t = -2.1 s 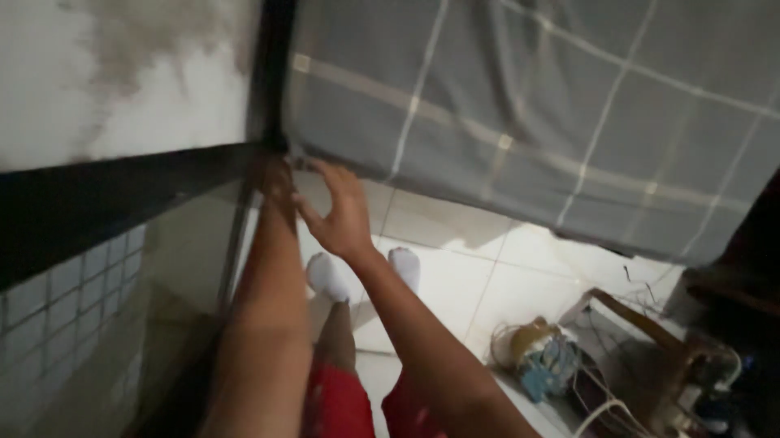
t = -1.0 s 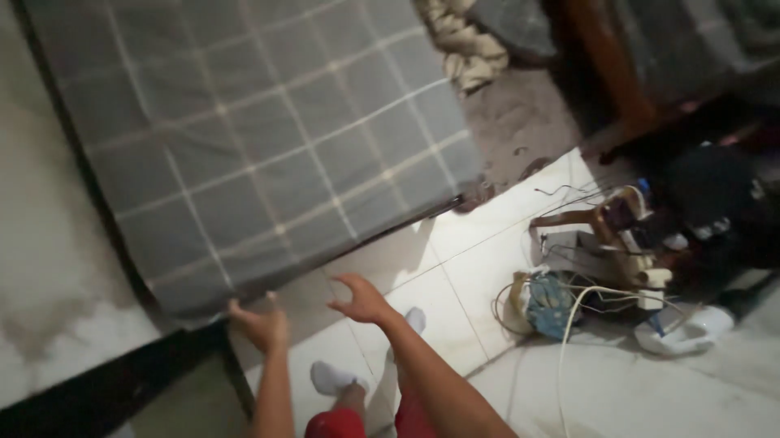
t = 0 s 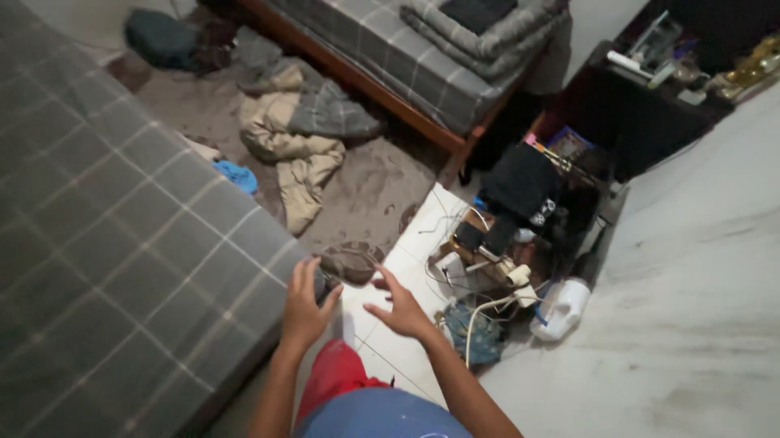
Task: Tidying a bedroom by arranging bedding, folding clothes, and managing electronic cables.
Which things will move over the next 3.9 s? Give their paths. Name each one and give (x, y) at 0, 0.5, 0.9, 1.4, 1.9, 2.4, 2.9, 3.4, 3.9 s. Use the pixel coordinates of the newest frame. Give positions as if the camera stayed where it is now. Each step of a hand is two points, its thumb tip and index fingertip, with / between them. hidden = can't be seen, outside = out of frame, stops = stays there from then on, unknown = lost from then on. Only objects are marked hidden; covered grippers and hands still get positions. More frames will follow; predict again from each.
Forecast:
gray and beige plaid blanket: (296, 131) (296, 131) (296, 131) (296, 131) (296, 131) (296, 131) (288, 122) (290, 136) (291, 86)
left hand: (340, 290)/(316, 260) (357, 149)/(338, 118) (383, 115)/(370, 87) (380, 80)/(362, 58) (346, 56)/(327, 41) (316, 26)/(304, 14) (320, 74)/(314, 70) (318, 86)/(307, 88) (315, 11)/(311, 24)
right hand: (366, 308)/(379, 266) (390, 163)/(402, 133) (412, 134)/(415, 122) (411, 65)/(402, 69) (375, 19)/(364, 34) outside/(328, 7) (340, 6)/(334, 25) (352, 10)/(348, 28) (335, 9)/(330, 5)

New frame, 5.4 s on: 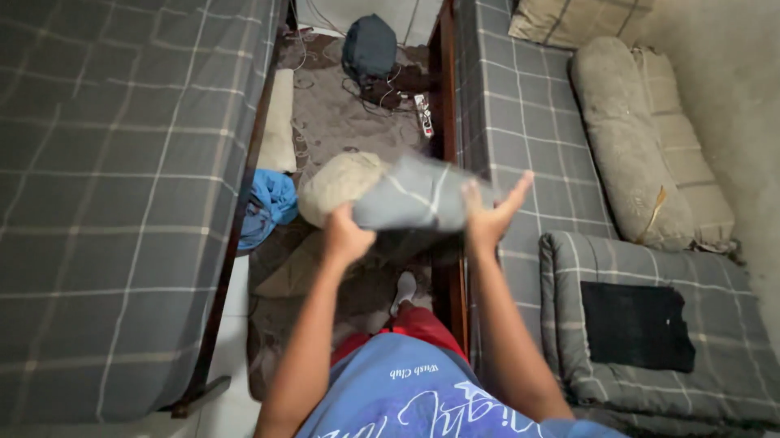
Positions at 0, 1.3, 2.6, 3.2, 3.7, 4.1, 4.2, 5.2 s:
gray and beige plaid blanket: (372, 204) (442, 209) (370, 199) (365, 241) (361, 243) (381, 226) (385, 231) (360, 221)
left hand: (369, 228)/(362, 211) (435, 208)/(421, 192) (419, 218)/(408, 215) (446, 198)/(435, 177) (438, 216)/(437, 204) (400, 160)/(396, 171) (400, 155)/(397, 174) (398, 137)/(394, 139)
right hand: (471, 194)/(513, 176) (635, 115)/(635, 115) (408, 130)/(402, 133) (425, 193)/(415, 194) (424, 152)/(420, 152) (465, 164)/(448, 159) (474, 185)/(461, 177) (439, 179)/(444, 141)

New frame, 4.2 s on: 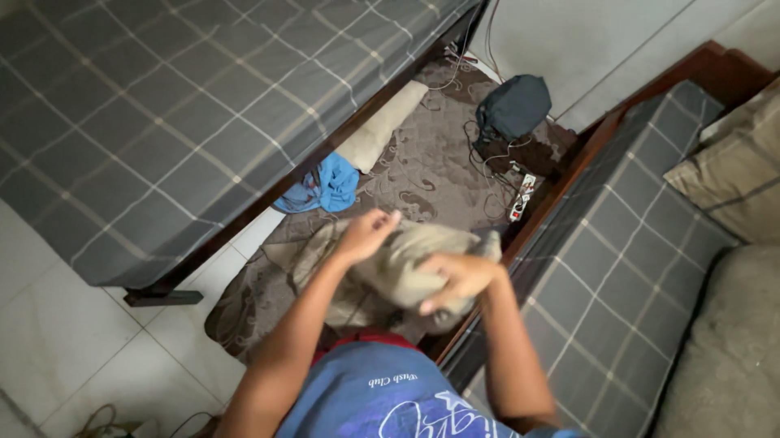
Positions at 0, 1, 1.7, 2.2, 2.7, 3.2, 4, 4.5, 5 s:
gray plaid bed sheet: (177, 109) (177, 109) (177, 109) (115, 29) (177, 57) (183, 38) (201, 25) (293, 56) (293, 56)
gray and beige plaid blanket: (390, 274) (386, 250) (344, 259) (396, 286) stops
left hand: (402, 224)/(394, 238) (416, 205)/(417, 204) (335, 212)/(331, 203) (284, 151)/(279, 143) (264, 168)/(262, 167) (250, 177)/(246, 179) (231, 167)/(225, 171) (291, 120)/(289, 116) (389, 72)/(388, 65)
right hand: (427, 311)/(425, 291) (436, 271)/(471, 239) (375, 248)/(369, 221) (305, 147)/(315, 138) (288, 148)/(297, 155) (299, 153)/(300, 166) (303, 183)/(312, 192) (340, 123)/(344, 125) (421, 80)/(422, 85)

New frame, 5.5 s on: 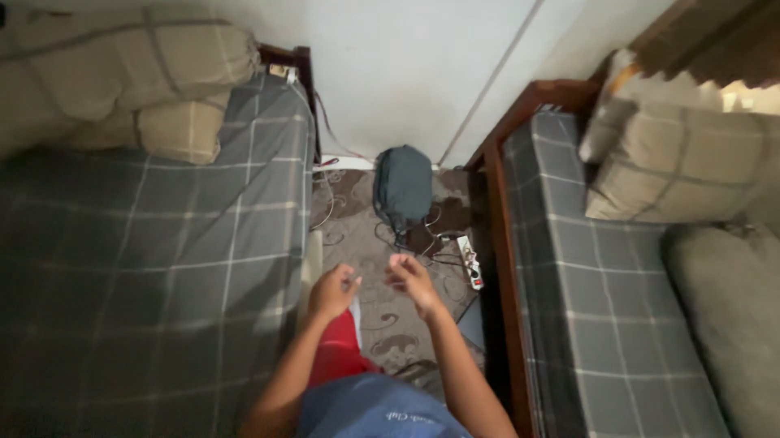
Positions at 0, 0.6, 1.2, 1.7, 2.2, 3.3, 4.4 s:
gray plaid bed sheet: (146, 286) (146, 286) (187, 173) (195, 167) (190, 145) (125, 394) (125, 394)
white charging cable: (312, 122) (312, 122) (312, 122) (312, 122) (312, 122) (247, 129) (248, 128)
left hand: (360, 280)/(351, 273) (333, 154)/(327, 153) (315, 120)/(309, 121) (303, 111)/(308, 117) (286, 109)/(293, 114) (210, 142)/(200, 154) (295, 112)/(294, 121)
right hand: (393, 264)/(390, 261) (349, 135)/(349, 141) (342, 130)/(341, 134) (331, 115)/(330, 113) (294, 89)/(292, 97) (306, 89)/(310, 96) (321, 86)/(321, 88)

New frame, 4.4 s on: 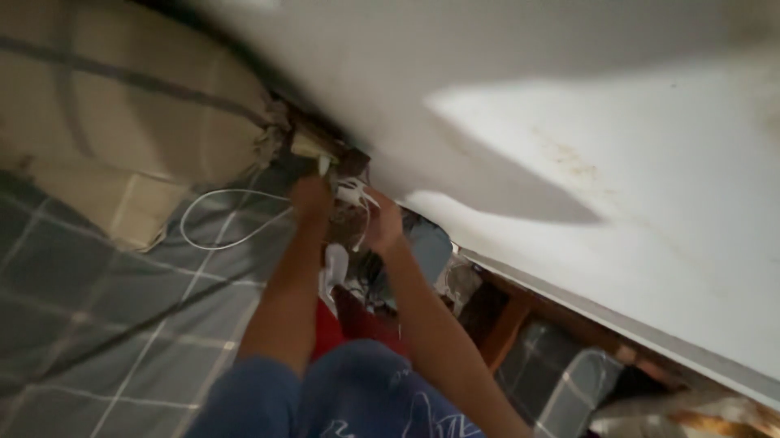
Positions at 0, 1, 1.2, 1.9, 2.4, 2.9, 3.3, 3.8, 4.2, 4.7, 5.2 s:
white charger plug: (324, 164) (302, 234) (295, 240) (124, 365) outside outside outside outside outside outside outside
white charging cable: (232, 219) (232, 219) (224, 261) (216, 331) outside outside outside outside outside outside outside
cream extension socket block: (310, 147) (291, 208) (306, 173) (304, 210) (304, 210) hidden hidden hidden hidden hidden hidden
left hand: (324, 182)/(316, 194) (316, 239)/(302, 229) (303, 244)/(289, 233) (140, 369)/(136, 340) outside outside outside outside outside outside outside
right hand: (373, 193)/(373, 188) (313, 198)/(307, 217) (323, 170)/(312, 185) (153, 351)/(141, 345) outside outside outside outside outside outside outside

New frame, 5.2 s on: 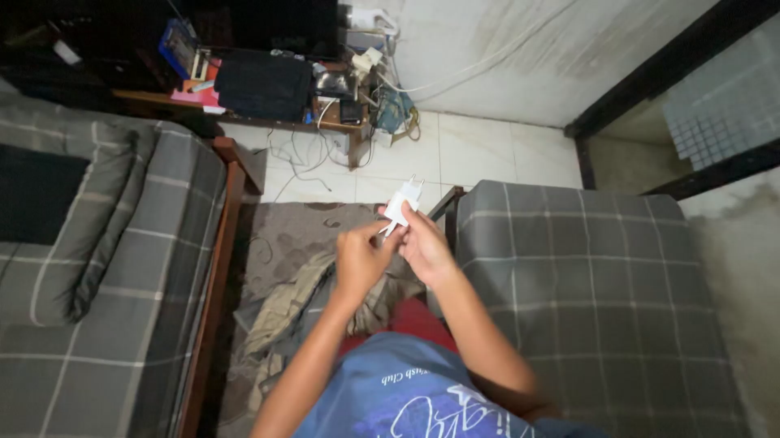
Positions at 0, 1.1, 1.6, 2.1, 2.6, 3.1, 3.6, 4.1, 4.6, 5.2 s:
white charger plug: (403, 203) (544, 206) (595, 229) (542, 283) (599, 244) stops
white charging cable: (388, 230) (526, 210) (518, 201) (508, 214) (511, 196) (509, 206) (584, 190) (546, 216) (533, 200) (574, 195)
left hand: (402, 233)/(395, 221) (537, 208)/(538, 202) (526, 197)/(523, 194) (511, 194)/(511, 194) (522, 180)/(525, 189) (533, 179)/(531, 181) (547, 197)/(534, 214) (521, 196)/(509, 210) (550, 165)/(540, 187) (549, 169)/(537, 192)
right hand: (411, 206)/(394, 207) (543, 207)/(534, 218) (599, 227)/(582, 238) (530, 275)/(546, 278) (509, 209)/(517, 186) (532, 183)/(520, 186) (659, 172)/(645, 172) (656, 224)/(666, 237) (551, 184)/(541, 182) (642, 184)/(623, 182)

